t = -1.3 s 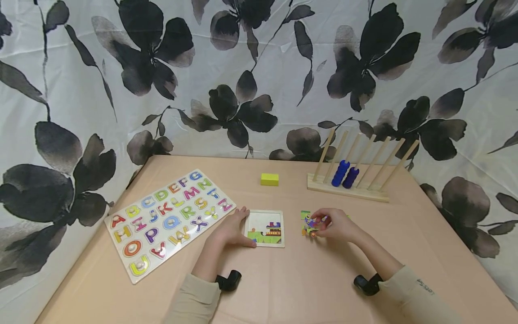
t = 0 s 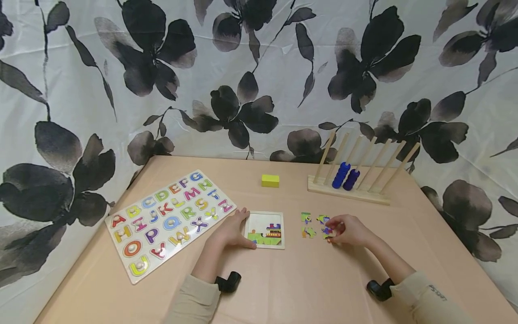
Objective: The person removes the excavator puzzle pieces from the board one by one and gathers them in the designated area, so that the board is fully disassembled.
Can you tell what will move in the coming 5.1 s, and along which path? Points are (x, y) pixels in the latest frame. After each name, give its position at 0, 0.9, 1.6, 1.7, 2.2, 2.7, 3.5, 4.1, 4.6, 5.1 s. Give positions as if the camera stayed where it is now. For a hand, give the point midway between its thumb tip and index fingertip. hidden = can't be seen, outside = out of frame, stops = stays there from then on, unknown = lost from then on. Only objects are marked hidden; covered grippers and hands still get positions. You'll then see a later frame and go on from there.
blue and purple striped jigsaw piece: (274, 228) (274, 228) (274, 228) (274, 228) (274, 227) (275, 228) (284, 226) (323, 227) (345, 233) (348, 236)
right hand: (327, 235) (305, 231) (279, 229) (277, 229) (273, 231) (272, 231) (283, 229) (323, 230) (346, 236) (348, 239)

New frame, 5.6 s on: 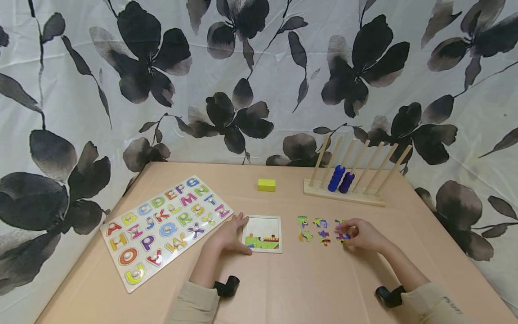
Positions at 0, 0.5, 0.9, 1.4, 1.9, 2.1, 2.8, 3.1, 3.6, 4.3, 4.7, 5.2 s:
green jigsaw piece with blue corner: (250, 242) (250, 242) (250, 242) (250, 242) (251, 242) (251, 242) (252, 241) (251, 241) (252, 241) (267, 241) (285, 244) (302, 250)
right hand: (340, 239) (315, 232) (289, 232) (262, 235) (251, 243) (251, 244) (252, 244) (252, 244) (252, 243) (269, 242) (287, 246) (304, 252)

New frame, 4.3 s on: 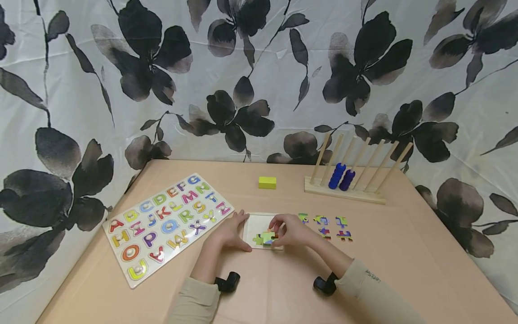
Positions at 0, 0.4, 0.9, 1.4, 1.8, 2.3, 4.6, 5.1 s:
green jigsaw piece with blue corner: (268, 238) (285, 241) (302, 248) (305, 250) stops
right hand: (269, 239) (287, 243) (304, 249) (307, 253) (308, 253) (304, 247) (263, 242) (262, 242)

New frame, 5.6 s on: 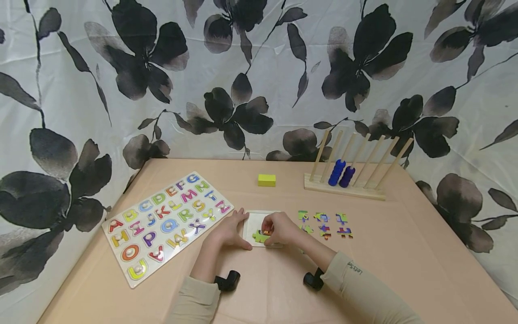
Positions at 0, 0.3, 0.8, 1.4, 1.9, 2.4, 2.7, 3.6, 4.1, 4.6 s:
green jigsaw edge piece with tabs: (261, 237) (261, 237) (274, 238) (303, 243) (323, 248) (328, 250) (329, 250) hidden hidden hidden
right hand: (263, 241) (263, 241) (274, 241) (307, 247) (328, 252) (332, 253) (331, 252) (290, 239) (272, 237) (270, 239)

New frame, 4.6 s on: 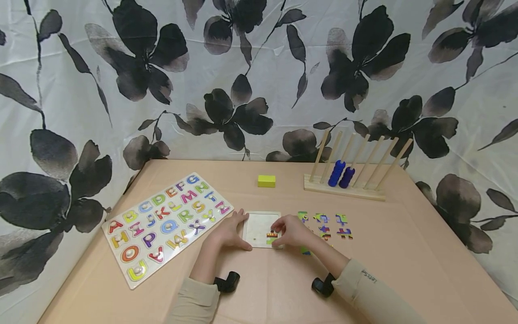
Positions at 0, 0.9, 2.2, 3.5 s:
green and orange jigsaw corner piece: (272, 238) (272, 238) (307, 233) hidden
right hand: (269, 239) (271, 242) (306, 235) unknown

